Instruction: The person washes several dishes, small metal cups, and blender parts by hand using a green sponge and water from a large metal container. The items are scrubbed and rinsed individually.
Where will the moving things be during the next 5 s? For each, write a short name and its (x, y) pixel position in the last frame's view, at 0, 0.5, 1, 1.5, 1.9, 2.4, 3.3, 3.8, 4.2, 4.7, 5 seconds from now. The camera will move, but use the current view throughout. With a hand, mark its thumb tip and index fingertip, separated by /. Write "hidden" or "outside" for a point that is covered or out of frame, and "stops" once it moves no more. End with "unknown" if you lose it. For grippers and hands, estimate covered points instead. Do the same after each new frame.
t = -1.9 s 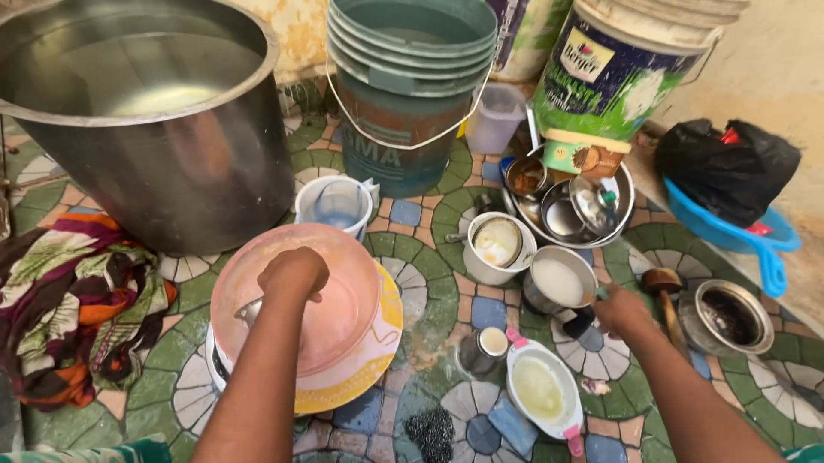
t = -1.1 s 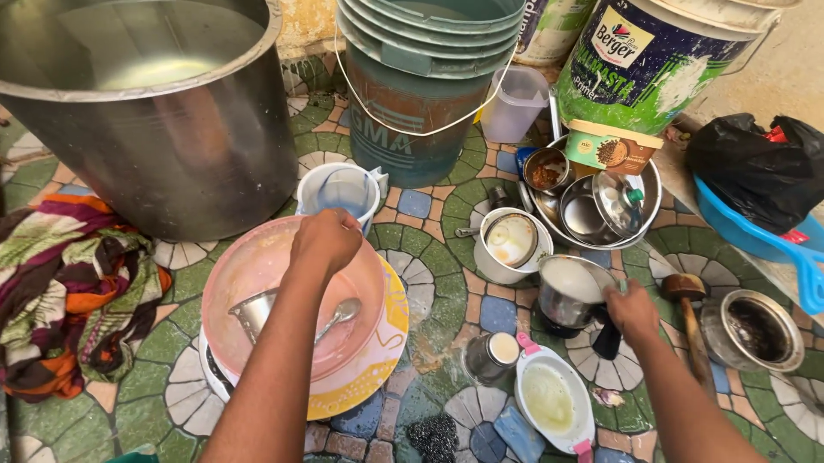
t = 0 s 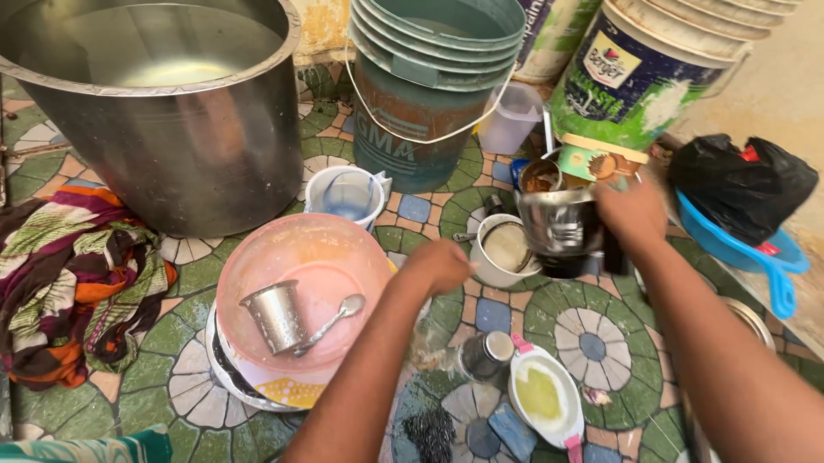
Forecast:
steel blender jar with black handle: (564, 229) (457, 227) (476, 231) (484, 244) (502, 244) (564, 147) (469, 217) (436, 193) (439, 227) (443, 212) (466, 216)
green sponge: hidden (528, 289) (543, 381) (533, 382) (578, 357) (654, 153) (629, 187) hidden hidden hidden hidden
left hand: (477, 264)/(467, 264) (468, 261)/(474, 277) (443, 253)/(438, 268) (454, 247)/(442, 265) (484, 221)/(455, 245) (571, 115)/(517, 124) (474, 170)/(434, 172) (384, 164)/(411, 189) (390, 179)/(414, 203) (375, 157)/(409, 161) (389, 166)/(435, 169)
right hand: (593, 189)/(607, 203) (499, 263)/(512, 240) (533, 390)/(553, 370) (528, 398)/(539, 383) (594, 351)/(595, 348) (575, 166)/(547, 152) (505, 277)/(474, 254) (437, 230)/(429, 206) (466, 295)/(463, 265) (434, 285)/(430, 259) (468, 306)/(447, 266)

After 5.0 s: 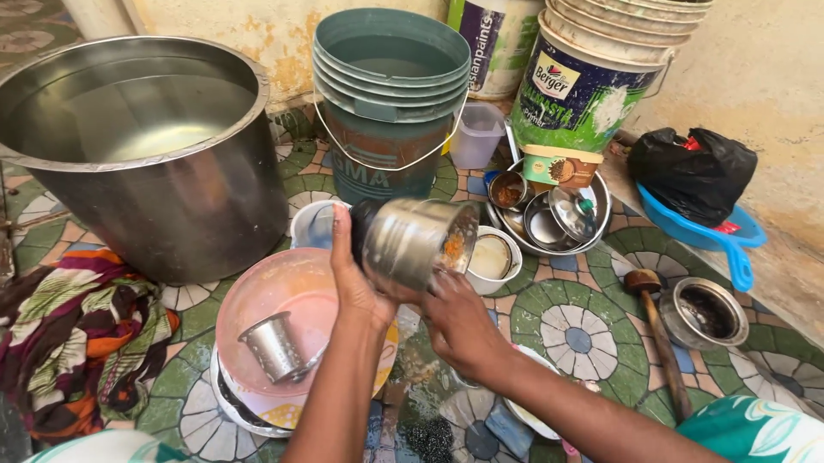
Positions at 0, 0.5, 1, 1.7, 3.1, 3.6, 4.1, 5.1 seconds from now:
steel blender jar with black handle: (415, 246) (411, 265) (401, 263) (395, 256) (405, 248) (400, 234) (406, 245) (420, 223)
green sponge: hidden (453, 284) (527, 375) (523, 393) stops
dark steel wool scrubber: (429, 436) (429, 436) (429, 436) (414, 416) hidden hidden hidden (422, 258)
left hand: (341, 214)/(384, 209) (352, 229)/(378, 227) (339, 227)/(369, 221) (333, 223)/(358, 220) (341, 212)/(365, 208) (327, 214)/(365, 204) (337, 206)/(363, 206) (385, 261)/(393, 252)
right hand: (431, 323)/(408, 291) (438, 264)/(429, 246) (531, 387)/(535, 370) (422, 444)/(428, 424) (398, 307)/(392, 277) (393, 287)/(394, 263) (410, 313)/(371, 291) (410, 303)/(410, 264)

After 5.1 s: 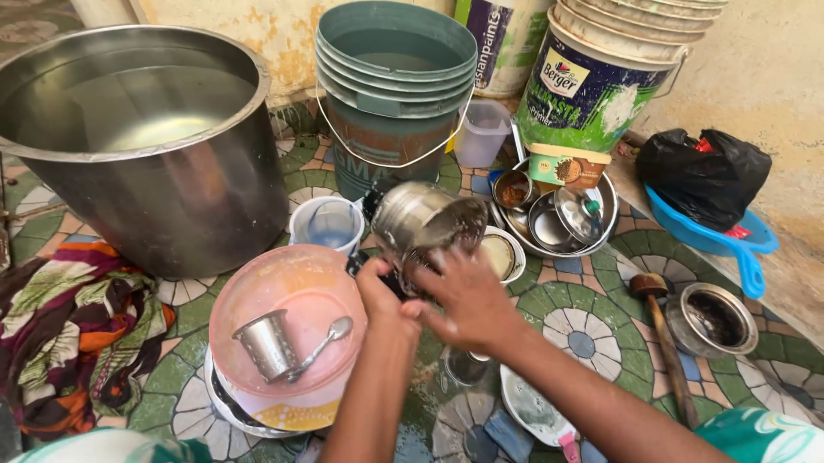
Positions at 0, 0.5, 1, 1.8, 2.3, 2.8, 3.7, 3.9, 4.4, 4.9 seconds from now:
steel blender jar with black handle: (425, 225) (411, 221) (401, 220) (426, 238) (405, 251) (427, 258) (386, 248) (383, 254) (392, 278) (391, 276)
green sponge: (532, 404) (532, 404) (532, 404) (532, 404) (528, 395) (526, 389) (539, 377) (556, 360) (509, 245) (496, 234)
dark steel wool scrubber: (425, 261) (415, 274) (417, 279) (465, 237) (464, 317) (440, 422) stops
clear blender lid with dark rim: (498, 255) (498, 255) (498, 255) (498, 255) (498, 255) (498, 255) (498, 255) (498, 255) (482, 251) (477, 259)
left hand: (388, 263)/(397, 254) (384, 262)/(406, 250) (368, 258)/(392, 249) (396, 277)/(400, 270) (368, 276)/(362, 279) (384, 261)/(354, 263) (429, 247)/(434, 240) (428, 256)/(435, 244) (445, 294)/(444, 271) (455, 323)/(459, 310)
right hand: (412, 307)/(413, 266) (400, 263)/(400, 246) (393, 269)/(394, 253) (458, 259)/(448, 234) (466, 330)/(468, 315) (538, 392)/(542, 377) (553, 371)/(559, 369) (562, 359)/(564, 355) (491, 250)/(495, 251) (480, 235)/(500, 243)

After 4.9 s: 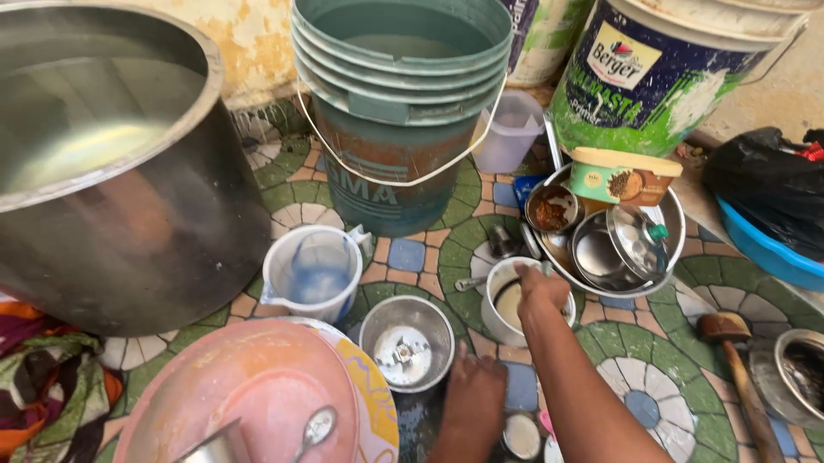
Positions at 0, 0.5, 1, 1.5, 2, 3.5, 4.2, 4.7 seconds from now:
green sponge: (543, 270) (564, 295) (630, 358) (796, 397) (710, 404) (790, 397) (651, 432) (739, 335)
clear blender lid with dark rim: (518, 302) (538, 285) (533, 268) (683, 339) (626, 348) (667, 412) (578, 409) outside
left hand: (494, 403)/(499, 382) (528, 369)/(527, 353) (485, 246)/(492, 245) (688, 369)/(688, 284) (629, 362)/(641, 283) (636, 365)/(635, 326) (574, 345)/(590, 325) (685, 372)/(651, 371)
right hand: (519, 268)/(545, 277) (572, 275)/(577, 275) (593, 308)/(586, 287) (703, 221)/(643, 178) (698, 218)/(599, 216) (679, 232)/(653, 266) (624, 313)/(594, 293) (724, 258)/(674, 256)

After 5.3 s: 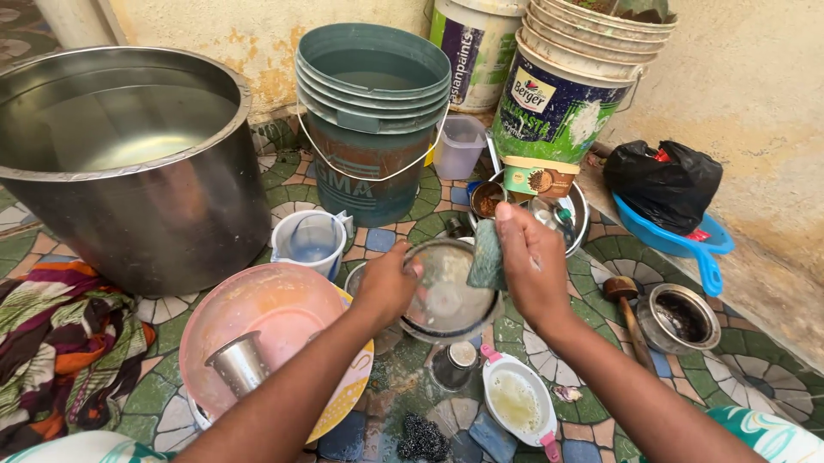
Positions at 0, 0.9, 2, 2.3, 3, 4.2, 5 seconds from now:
green sponge: (488, 256) (422, 289) (450, 275) (446, 257) (434, 266) hidden (510, 362)
clear blender lid with dark rim: (448, 291) (455, 326) (453, 257) (456, 264) (427, 237) (390, 285) (390, 285)
left hand: (419, 265)/(412, 249) (422, 306)/(424, 253) (413, 250)/(414, 215) (424, 253)/(423, 217) (383, 230)/(385, 209) (372, 249)/(372, 245) (403, 238)/(407, 238)
right hand: (502, 210)/(508, 244) (428, 288)/(432, 276) (458, 273)/(503, 179) (460, 252)/(472, 164) (447, 282)/(430, 269) (434, 294)/(463, 281) (563, 239)/(573, 223)

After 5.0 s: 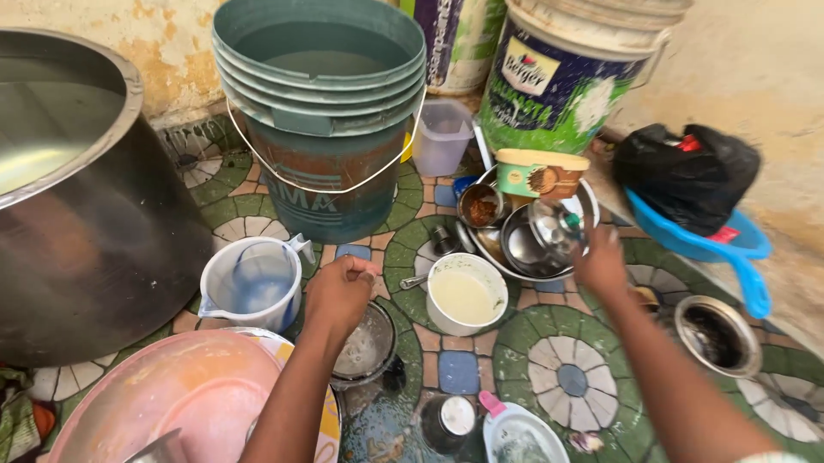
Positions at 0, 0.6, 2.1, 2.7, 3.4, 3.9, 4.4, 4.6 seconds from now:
steel lid with green knob: (558, 230) (567, 218) (433, 347) (445, 365) (454, 310) stops
round white plastic tub: (466, 296) (466, 296) (466, 296) (474, 306) (544, 312) (498, 334) (484, 323) (484, 319)
left hand: (368, 275)/(373, 274) (428, 275)/(430, 273) (439, 416)/(458, 395) (442, 412)/(444, 408) (453, 362)/(456, 342) (452, 344)/(461, 339) (459, 353)/(460, 345) (464, 352)/(461, 345)
right hand: (573, 249)/(585, 228) (578, 223)/(587, 213) (543, 425)/(553, 423) (496, 345)/(494, 338) (612, 335)/(582, 325) (542, 340)/(530, 334) (524, 322)/(519, 311) (526, 318)/(520, 307)

